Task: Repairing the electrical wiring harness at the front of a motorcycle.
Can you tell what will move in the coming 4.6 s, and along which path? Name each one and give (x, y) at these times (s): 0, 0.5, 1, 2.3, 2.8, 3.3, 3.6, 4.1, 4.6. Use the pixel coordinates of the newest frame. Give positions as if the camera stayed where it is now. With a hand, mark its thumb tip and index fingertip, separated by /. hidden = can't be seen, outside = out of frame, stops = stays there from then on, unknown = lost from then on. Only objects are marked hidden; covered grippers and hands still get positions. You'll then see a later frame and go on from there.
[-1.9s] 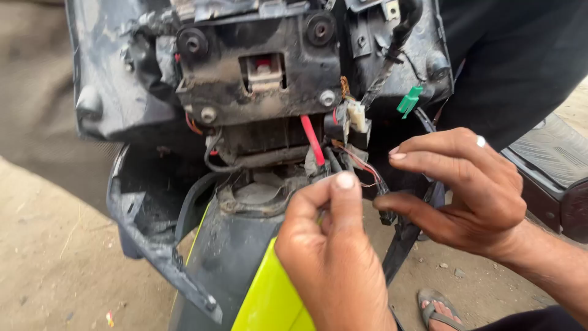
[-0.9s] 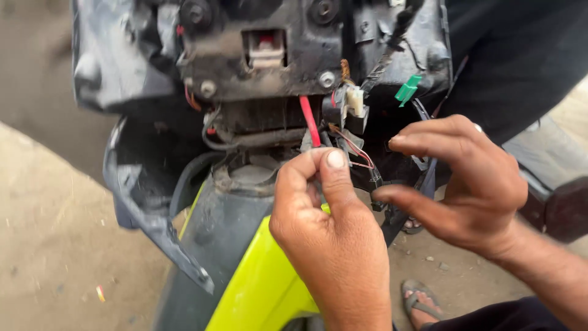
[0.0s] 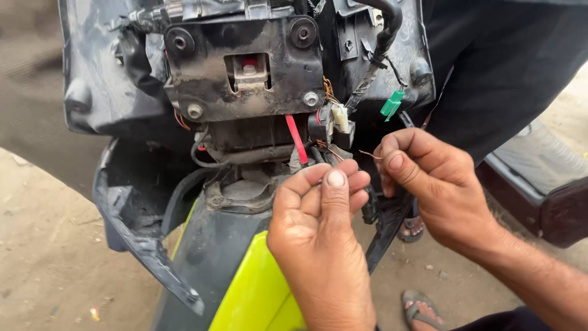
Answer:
thin copper wire strand: (371, 154) (372, 153) (374, 177) (379, 197) hidden hidden hidden hidden hidden
yellow blade fuse: hidden (340, 174) (365, 181) hidden (398, 215) (391, 215) (391, 217) (390, 220) (399, 228)
left hand: (334, 175)/(332, 168) (342, 179)/(332, 169) (366, 188)/(361, 173) (373, 207)/(372, 196) (393, 215)/(397, 205) (385, 216)/(389, 208) (381, 217)/(388, 204) (378, 222)/(355, 197) (387, 228)/(364, 211)
right hand: (390, 155)/(379, 160) (391, 153)/(381, 157) (385, 171)/(377, 177) (392, 197)/(386, 193) (408, 197)/(394, 200) (407, 203)/(402, 200) (402, 203)/(399, 199) (404, 215)/(399, 204) (405, 239)/(392, 206)

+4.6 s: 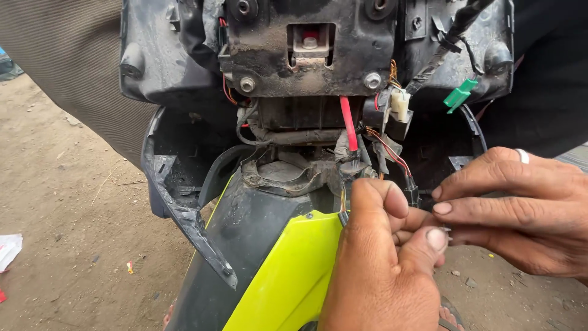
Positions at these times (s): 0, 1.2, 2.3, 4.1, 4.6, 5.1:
yellow blade fuse: (447, 234) (449, 230) hidden (542, 208) (536, 210) (525, 213)
left hand: (431, 232)/(406, 210) (446, 237)/(446, 213) (532, 205)/(502, 191) (535, 215)/(538, 202) (519, 210)/(520, 204) (513, 207)/(515, 192)
right hand: (450, 247)/(441, 208) (460, 228)/(463, 209) (466, 197)/(477, 185) (558, 176)/(560, 180) unknown

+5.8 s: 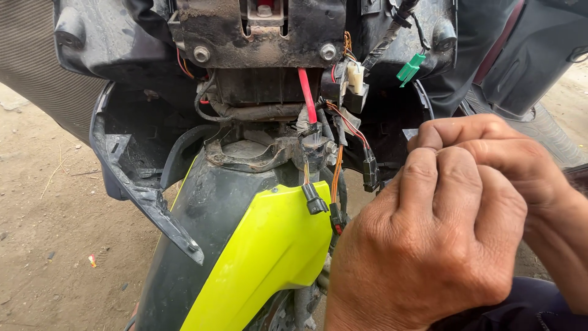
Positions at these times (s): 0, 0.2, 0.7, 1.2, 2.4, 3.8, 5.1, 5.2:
left hand: (468, 166)/(461, 167) (486, 169)/(492, 141) (479, 148)/(466, 160) (487, 165)/(476, 149) (421, 157)/(422, 143) (407, 145)/(408, 135) (407, 129)/(404, 122) (406, 129)/(403, 121)
right hand: (448, 154)/(431, 174) (466, 157)/(453, 170) unknown

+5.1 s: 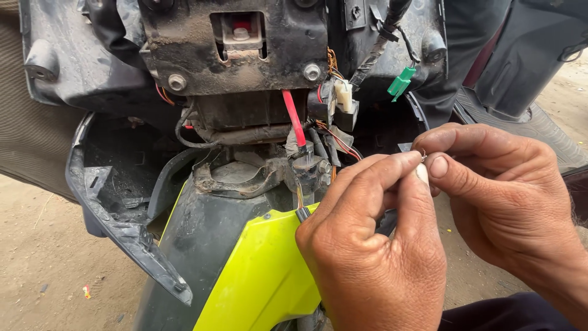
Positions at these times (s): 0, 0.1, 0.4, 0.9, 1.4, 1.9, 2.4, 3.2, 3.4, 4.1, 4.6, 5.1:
thin copper wire strand: (424, 154) (424, 157) (430, 159) (452, 172) hidden hidden hidden hidden hidden hidden hidden hidden
yellow blade fuse: (423, 160) (422, 160) (431, 168) (446, 180) (440, 151) (421, 149) (423, 132) (439, 179) (441, 176) (435, 179) (441, 178) (440, 180)
black fuse box with hinged lid: (357, 256) (357, 256) (357, 256) (357, 256) (357, 256) (357, 256) (364, 221) (396, 202) (392, 201) (403, 196) (412, 196) (414, 194)
left hand: (416, 163)/(412, 155) (415, 162)/(411, 154) (414, 163)/(410, 155) (441, 183)/(439, 170) (436, 166)/(430, 156) (312, 251)/(311, 234) (334, 206)/(341, 177) (381, 215)/(361, 162) (379, 212)/(360, 161) (402, 211)/(372, 155) (417, 207)/(383, 152) (414, 201)/(385, 153)
right hand: (441, 165)/(430, 145) (442, 166)/(432, 148) (443, 163)/(434, 153) (462, 166)/(448, 166) (456, 161)/(447, 151) (437, 148)/(430, 141) (437, 134)/(428, 121) (471, 180)/(457, 158) (472, 179)/(460, 161) (469, 183)/(453, 160) (471, 184)/(459, 161) (469, 183)/(454, 162)

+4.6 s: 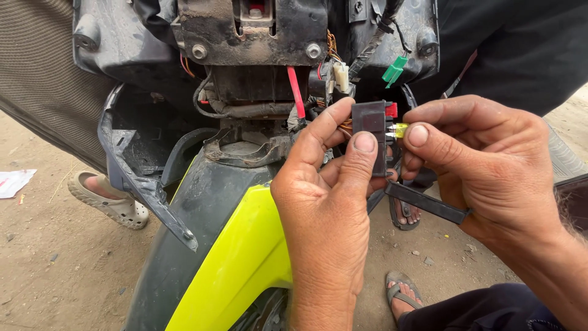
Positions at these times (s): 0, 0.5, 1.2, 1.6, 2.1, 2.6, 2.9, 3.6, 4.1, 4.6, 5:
yellow blade fuse: (399, 131) (400, 135) (402, 137) (404, 134) (393, 137) (391, 141) (395, 152) (378, 165) (359, 166) (364, 155) (346, 145)
black fuse box with hinged lid: (373, 138) (375, 138) (382, 140) (379, 139) (367, 143) (363, 143) (369, 152) (352, 158) (340, 153) (348, 166) (345, 143)
left hand: (368, 133)/(352, 103) (369, 133)/(355, 106) (375, 134)/(361, 104) (375, 134)/(360, 104) (370, 142)/(351, 109) (366, 145)/(352, 113) (368, 152)/(357, 120) (351, 160)/(347, 132) (333, 158)/(329, 133) (327, 153)/(331, 156) (346, 141)/(324, 140)
right hand: (418, 133)/(412, 118) (419, 135)/(411, 121) (422, 136)/(416, 143) (421, 133)/(415, 142) (409, 137)/(406, 144) (404, 143)/(397, 146) (407, 148)/(402, 152) (382, 160)/(384, 162) (363, 159)/(370, 160) (369, 163)/(357, 129) (361, 150)/(354, 131)

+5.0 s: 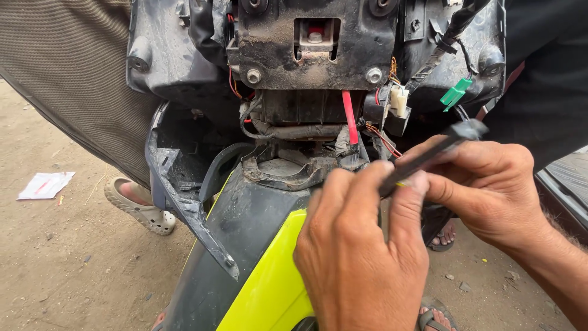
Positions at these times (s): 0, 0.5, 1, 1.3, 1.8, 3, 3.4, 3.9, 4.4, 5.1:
yellow blade fuse: (408, 177) (383, 163) (387, 169) (389, 170) (379, 163) (379, 171) (393, 171) (400, 176) (402, 169) hidden
black fuse box with hinged lid: (409, 177) (375, 177) (375, 176) (377, 179) (370, 175) (371, 185) (381, 184) (387, 187) (388, 182) (386, 177)
left hand: (420, 181)/(386, 174) (381, 175)/(385, 185) (387, 177)/(383, 185) (387, 177)/(386, 185) (379, 175)/(378, 183) (370, 182)/(378, 193) (381, 182)/(385, 191) (386, 186)/(387, 180) (391, 182)/(392, 181) (387, 179)/(382, 175)
right hand: (421, 181)/(412, 158) (393, 198)/(393, 150) (383, 200)/(379, 155) (385, 189)/(382, 156) (382, 202)/(385, 140) (392, 208)/(402, 139) (395, 211)/(404, 141) (407, 208)/(419, 149) (402, 207)/(424, 150) (395, 184)/(408, 169)

